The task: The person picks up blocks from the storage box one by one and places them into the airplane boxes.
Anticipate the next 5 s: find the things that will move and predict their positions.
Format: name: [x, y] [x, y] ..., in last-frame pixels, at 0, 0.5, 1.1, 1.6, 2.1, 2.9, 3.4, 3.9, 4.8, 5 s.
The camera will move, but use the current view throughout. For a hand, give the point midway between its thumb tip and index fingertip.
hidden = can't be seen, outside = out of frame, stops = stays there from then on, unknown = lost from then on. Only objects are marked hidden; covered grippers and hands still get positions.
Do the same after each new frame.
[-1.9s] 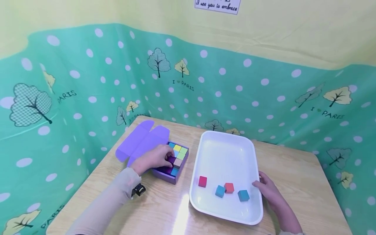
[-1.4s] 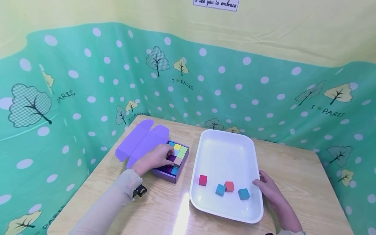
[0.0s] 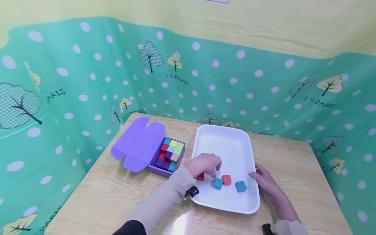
red block: [200, 176] [201, 176] [206, 171] [211, 167] [193, 158] [156, 151] [159, 152] stops
left hand: [215, 176] [202, 176] [201, 174] [209, 173] [191, 163] [154, 154] [157, 155] stops

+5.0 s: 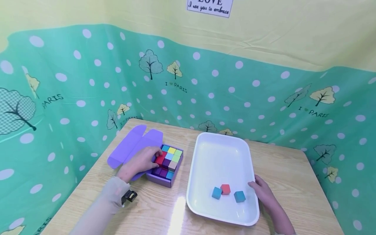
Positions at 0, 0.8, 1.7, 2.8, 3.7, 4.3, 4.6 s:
coral orange block: [226, 189] [226, 189] [228, 190] [204, 168] [168, 167] [168, 171] [170, 171]
left hand: [158, 162] [209, 173] [224, 191] [204, 173] [167, 171] [168, 174] [168, 174]

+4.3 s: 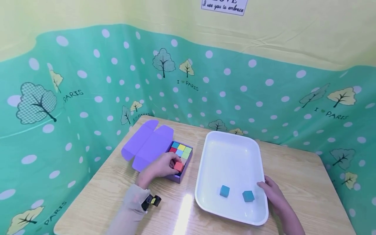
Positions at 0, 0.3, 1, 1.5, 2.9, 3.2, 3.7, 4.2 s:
teal block: [224, 191] [224, 191] [224, 191] [224, 191] [225, 190] [226, 191] [231, 183] [209, 165]
left hand: [177, 170] [178, 170] [178, 170] [178, 170] [224, 186] [223, 191] [229, 187] [206, 169]

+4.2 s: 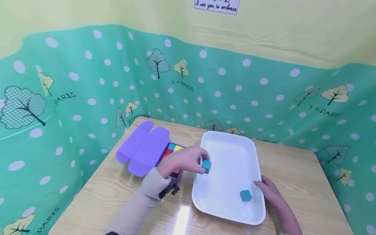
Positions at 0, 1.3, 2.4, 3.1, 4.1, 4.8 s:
teal block: [206, 166] [169, 163] [170, 166] stops
left hand: [203, 169] [167, 165] [167, 168] [165, 168] [233, 183] [246, 195]

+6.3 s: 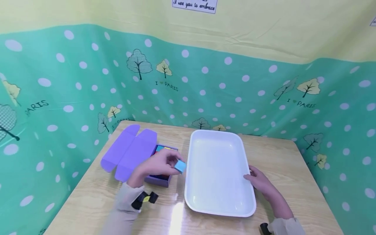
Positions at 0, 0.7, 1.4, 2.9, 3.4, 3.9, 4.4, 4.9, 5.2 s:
teal block: [159, 169] [159, 169] [159, 169] [159, 169] [159, 169] [159, 169] [159, 169] [159, 169] [154, 163]
teal block: [180, 166] [148, 167] [149, 168] [152, 168] [152, 168] [152, 168] [152, 168] [152, 168] [148, 162]
left hand: [180, 170] [146, 170] [147, 171] [149, 170] [149, 170] [149, 170] [152, 173] [165, 184] [159, 177]

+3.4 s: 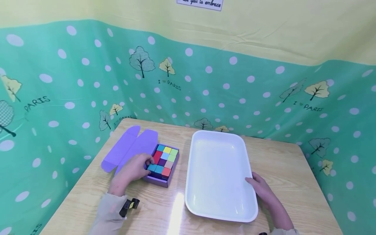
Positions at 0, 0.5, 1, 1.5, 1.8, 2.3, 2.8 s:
dark purple block: [162, 163] [162, 163] [162, 163] [162, 163] [158, 157] [151, 149] [150, 149]
red block: [156, 160] [156, 160] [156, 160] [156, 160] [151, 154] [144, 147] [144, 147]
coral orange block: [166, 172] [166, 172] [166, 172] [166, 172] [160, 167] [153, 158] [152, 157]
teal block: [159, 170] [159, 170] [159, 170] [159, 170] [154, 163] [147, 155] [146, 155]
teal block: [152, 168] [152, 168] [152, 168] [152, 168] [148, 161] [141, 153] [140, 153]
purple cardboard box with open lid: [150, 161] [150, 161] [150, 161] [149, 161] [147, 154] [140, 146] [140, 146]
left hand: [149, 170] [149, 170] [152, 173] [165, 185] [158, 177] [150, 168] [148, 167]

